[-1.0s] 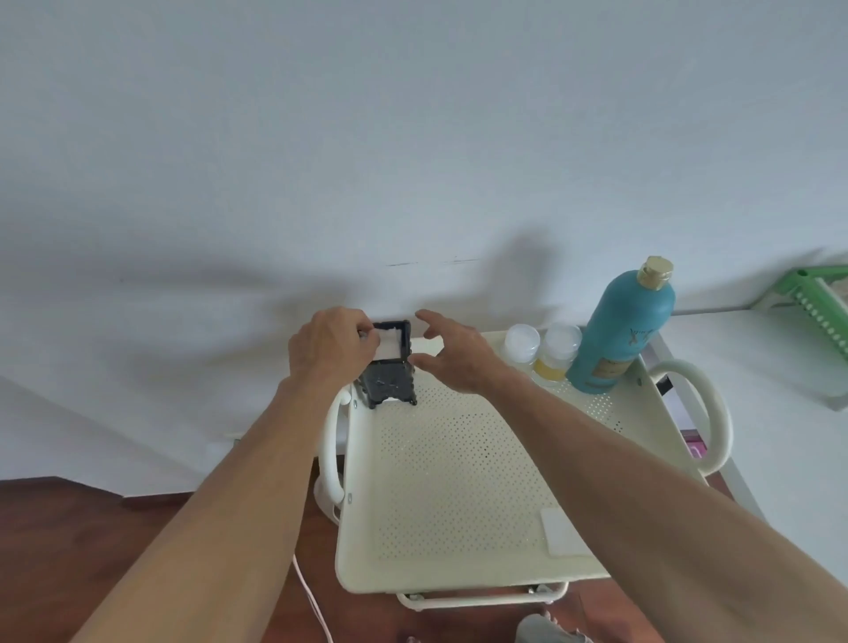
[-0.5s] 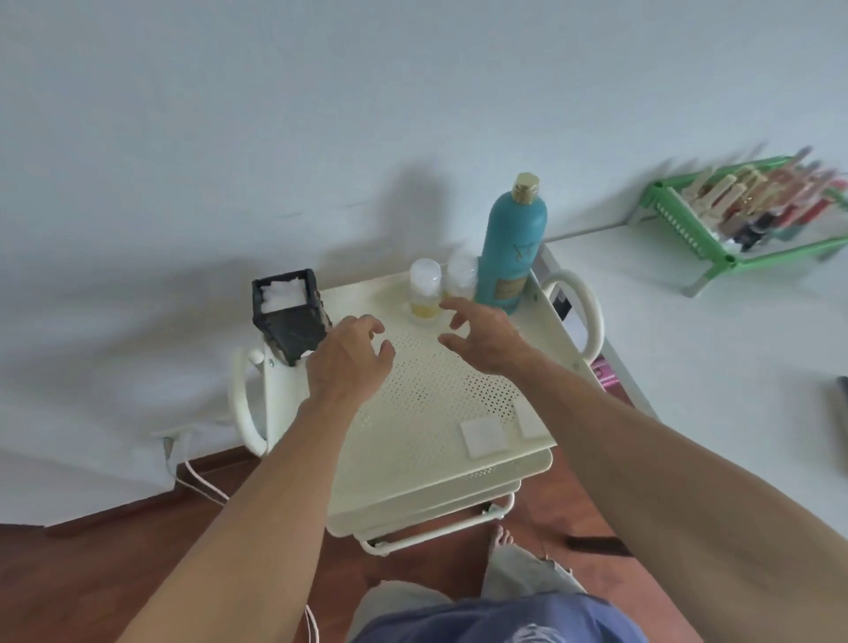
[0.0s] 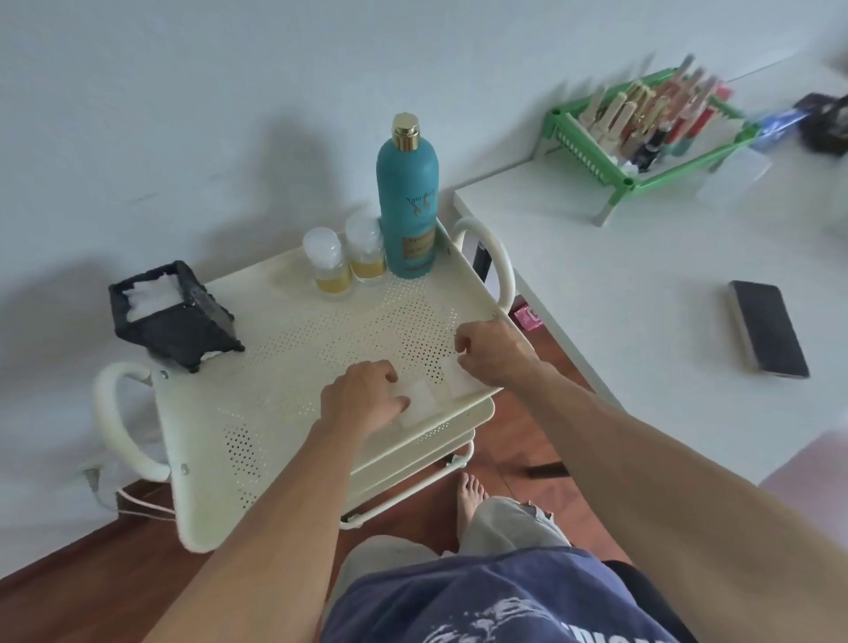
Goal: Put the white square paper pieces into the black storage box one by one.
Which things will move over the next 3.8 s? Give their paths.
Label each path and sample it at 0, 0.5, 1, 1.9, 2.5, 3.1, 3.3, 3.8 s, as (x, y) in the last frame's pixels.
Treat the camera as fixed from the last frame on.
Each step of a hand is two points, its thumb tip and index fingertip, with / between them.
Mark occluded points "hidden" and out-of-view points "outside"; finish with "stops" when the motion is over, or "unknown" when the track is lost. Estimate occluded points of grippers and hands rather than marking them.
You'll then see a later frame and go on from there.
white square paper piece: (419, 402) (414, 395) (329, 352) (88, 349) (78, 325) (160, 280) (158, 285) (172, 290)
white square paper piece: (460, 377) (455, 368) (395, 325) (149, 292) (144, 296) hidden hidden hidden
left hand: (407, 395)/(393, 375) (398, 390)/(392, 385) (316, 351)/(317, 337) (75, 356)/(79, 337) (70, 332)/(71, 313) (138, 279)/(154, 275) (139, 295)/(160, 291) (162, 293)/(162, 279)
right hand: (465, 353)/(457, 348) (473, 356)/(467, 355) (415, 305)/(409, 312) (163, 265)/(157, 269) (157, 272)/(153, 280) (172, 305)/(170, 256) stops

